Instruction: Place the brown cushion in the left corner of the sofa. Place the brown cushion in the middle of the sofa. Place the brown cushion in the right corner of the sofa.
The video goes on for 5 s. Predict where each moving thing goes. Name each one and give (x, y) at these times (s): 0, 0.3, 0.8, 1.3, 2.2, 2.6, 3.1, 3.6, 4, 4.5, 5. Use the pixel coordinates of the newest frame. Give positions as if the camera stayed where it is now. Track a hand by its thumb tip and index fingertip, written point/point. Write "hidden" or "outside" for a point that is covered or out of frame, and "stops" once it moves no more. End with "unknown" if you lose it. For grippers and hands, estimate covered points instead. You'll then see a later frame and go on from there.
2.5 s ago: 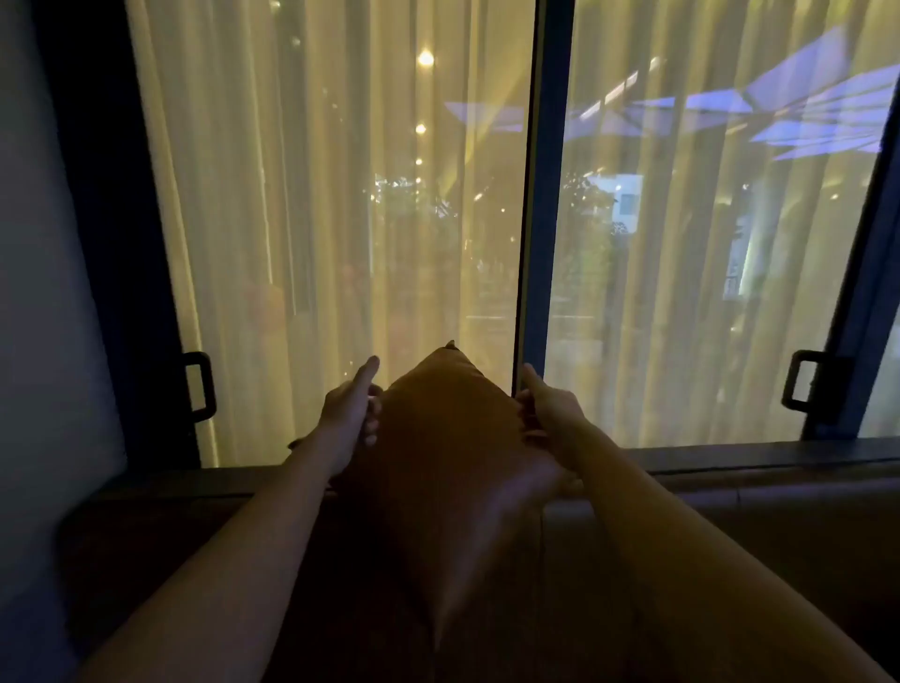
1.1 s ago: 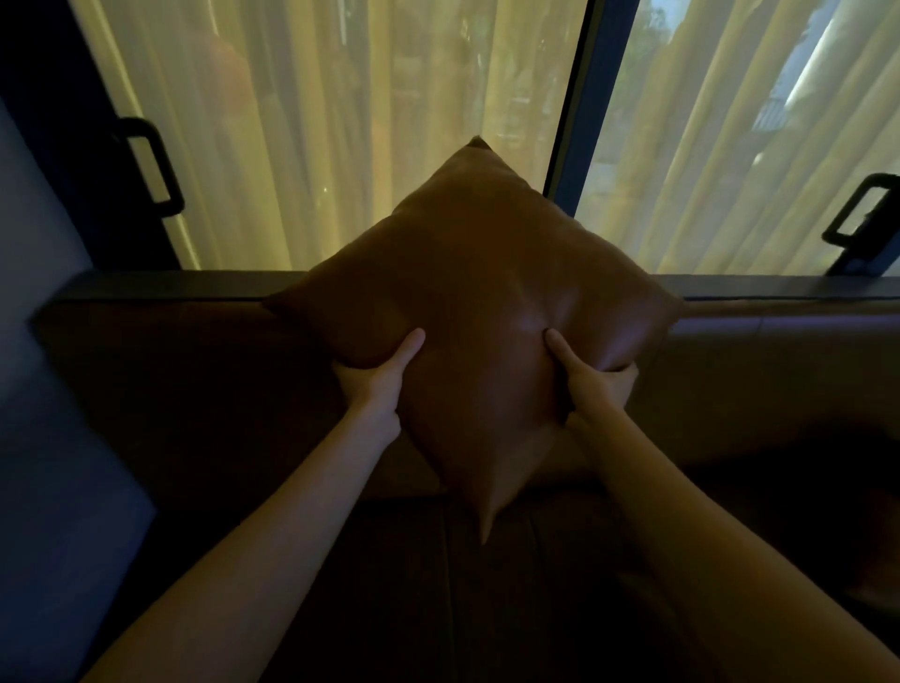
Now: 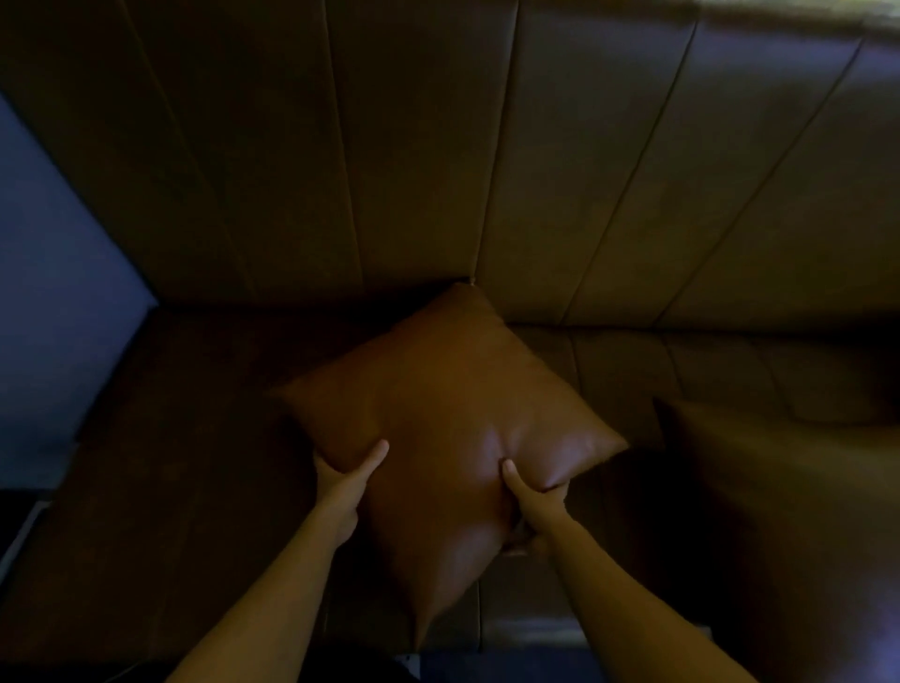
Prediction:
reddish-brown leather cushion: (447, 434) (448, 432) (428, 418) (428, 418) (428, 418) (428, 418) (428, 418) hidden hidden hidden hidden
dark olive-brown leather cushion: (809, 542) (809, 542) (809, 542) (809, 542) (767, 429) (711, 411) (717, 385) stops
left hand: (393, 439)/(328, 435) (398, 427)/(326, 421) (677, 385)/(619, 384) (858, 504)/(735, 461) (779, 385)/(671, 356) (703, 367)/(624, 347) (836, 336)/(777, 315) outside outside outside outside
right hand: (498, 461)/(560, 466) (541, 444)/(560, 462) (793, 404)/(788, 412) outside outside (829, 382)/(823, 380) outside outside outside outside outside

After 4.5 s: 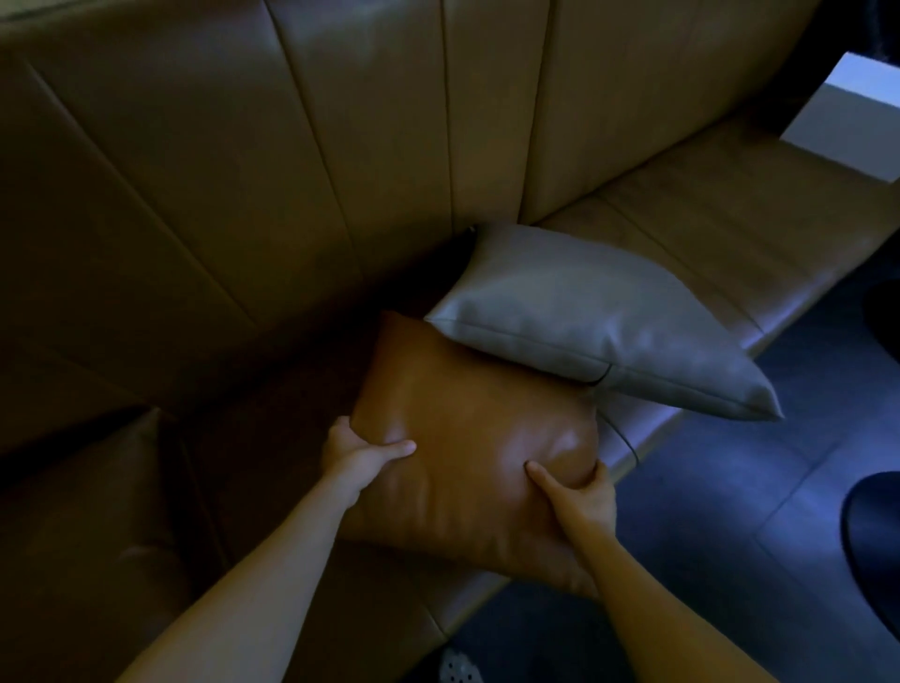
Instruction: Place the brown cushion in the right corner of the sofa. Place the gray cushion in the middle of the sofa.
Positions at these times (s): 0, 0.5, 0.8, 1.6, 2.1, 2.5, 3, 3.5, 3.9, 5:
tan-brown leather cushion: (475, 451) (328, 460) (303, 475) (461, 290) stops
gray leather cushion: (598, 313) (598, 313) (598, 313) (598, 313) (586, 329) (591, 332) (631, 304) (622, 303) (624, 299) (640, 274)
left hand: (416, 444)/(352, 419) (262, 458)/(216, 439) (236, 477)/(187, 459) (476, 362)/(449, 347) (542, 304)/(451, 304) (536, 310)/(466, 315) (572, 271)/(508, 267) (552, 281)/(506, 266) (524, 273)/(470, 277) (584, 284)/(510, 318)
right hand: (523, 460)/(582, 454) (388, 468)/(468, 447) (369, 512)/(433, 468) (548, 363)/(577, 363) (656, 352)/(689, 361) (654, 359)/(678, 358) (690, 337)/(716, 337) (669, 304)/(704, 292) (637, 241)/(648, 224) (648, 209)/(635, 232)

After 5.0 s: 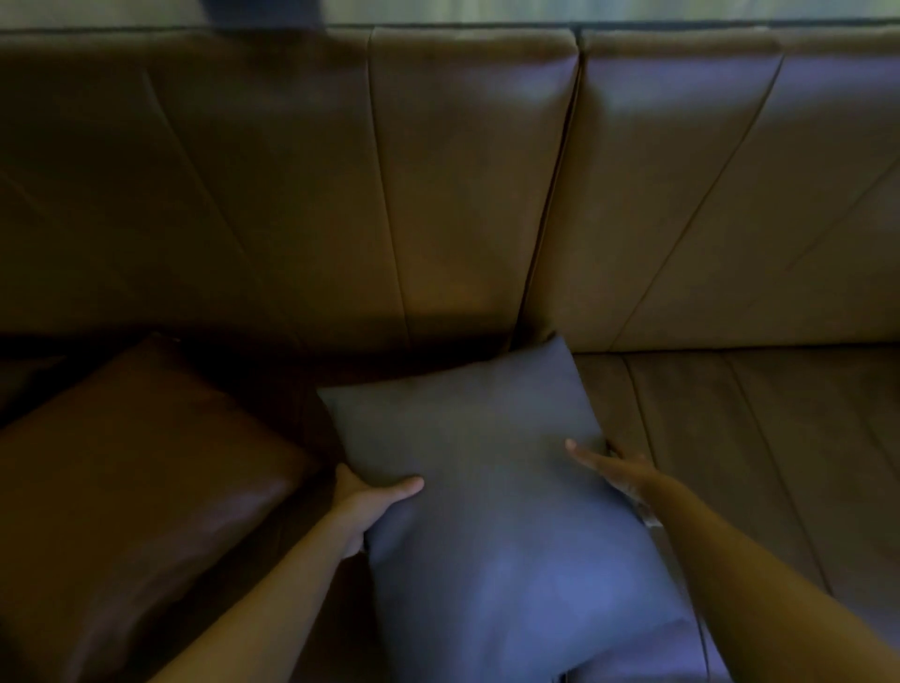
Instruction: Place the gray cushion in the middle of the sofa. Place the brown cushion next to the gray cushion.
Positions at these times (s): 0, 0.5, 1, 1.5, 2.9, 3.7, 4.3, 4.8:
tan-brown leather cushion: (134, 500) (134, 500) (134, 500) (134, 500) (124, 495) (162, 409) (209, 360) (226, 357)
gray leather cushion: (499, 514) (462, 327) (455, 303) (451, 314) stops
left hand: (427, 482)/(362, 459) (388, 362)/(315, 301) (377, 333)/(318, 271) (372, 331)/(292, 286) (97, 401)/(84, 376) (36, 397)/(30, 346) (77, 357)/(40, 318) (48, 345)/(9, 321)
right hand: (562, 442)/(587, 443) (560, 342)/(599, 328) (541, 331)/(589, 318) (532, 329)/(560, 337) (177, 469)/(274, 496) (156, 375)/(271, 367) (207, 314)/(294, 299) (211, 315)/(276, 299)

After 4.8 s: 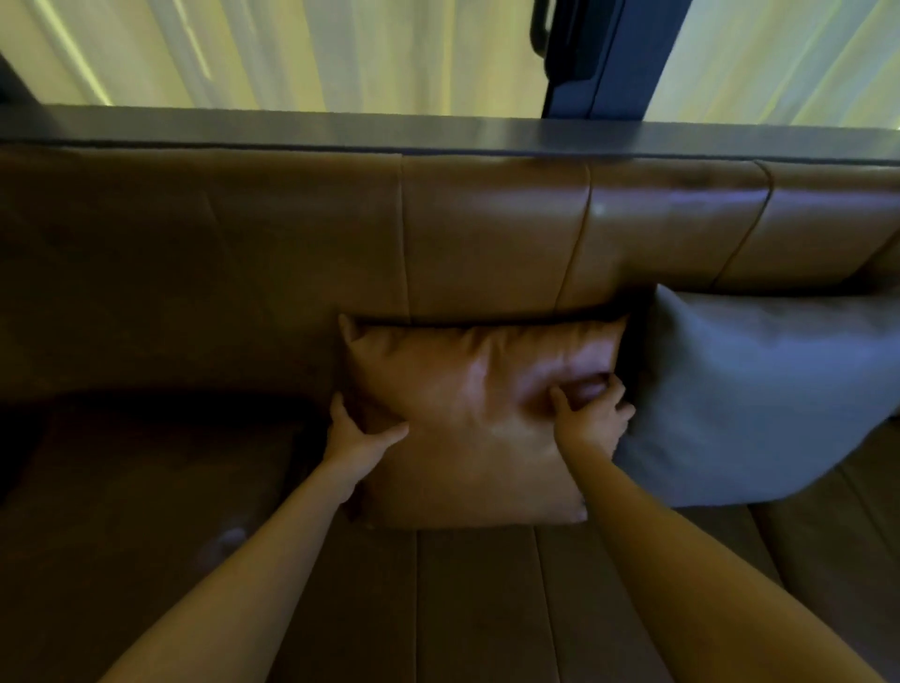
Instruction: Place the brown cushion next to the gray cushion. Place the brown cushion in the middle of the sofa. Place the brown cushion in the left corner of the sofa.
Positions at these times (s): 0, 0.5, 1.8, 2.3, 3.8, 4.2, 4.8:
dark olive-brown leather cushion: (141, 521) (141, 521) (140, 522) (211, 444) (298, 427) stops
tan-brown leather cushion: (475, 423) (511, 442) stops
left hand: (410, 419)/(339, 391) (171, 442)/(176, 435) (11, 538)/(8, 488) (100, 461)/(63, 409) outside outside outside
right hand: (555, 392)/(609, 378) (290, 418)/(309, 403) (134, 522)/(266, 478) (237, 451)/(322, 412) outside outside outside

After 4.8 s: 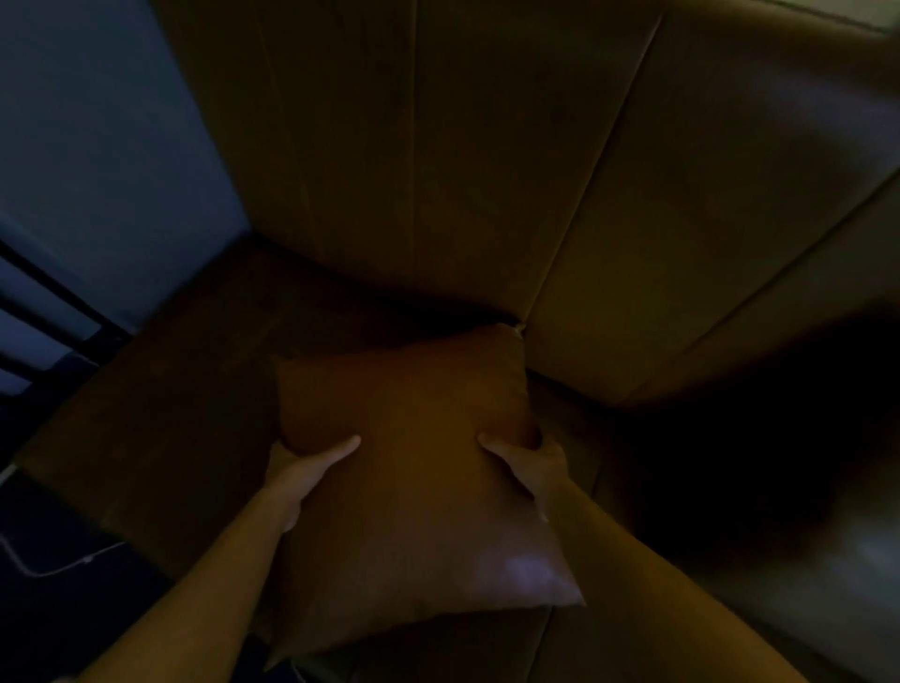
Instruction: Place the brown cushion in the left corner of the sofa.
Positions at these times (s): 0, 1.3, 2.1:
reddish-brown leather cushion: (415, 482) (576, 389) (575, 388)
left hand: (364, 436)/(302, 427) (546, 337)/(476, 294) (549, 324)/(469, 287)
right hand: (477, 431)/(531, 425) (663, 420)/(742, 433) (659, 413)/(730, 432)

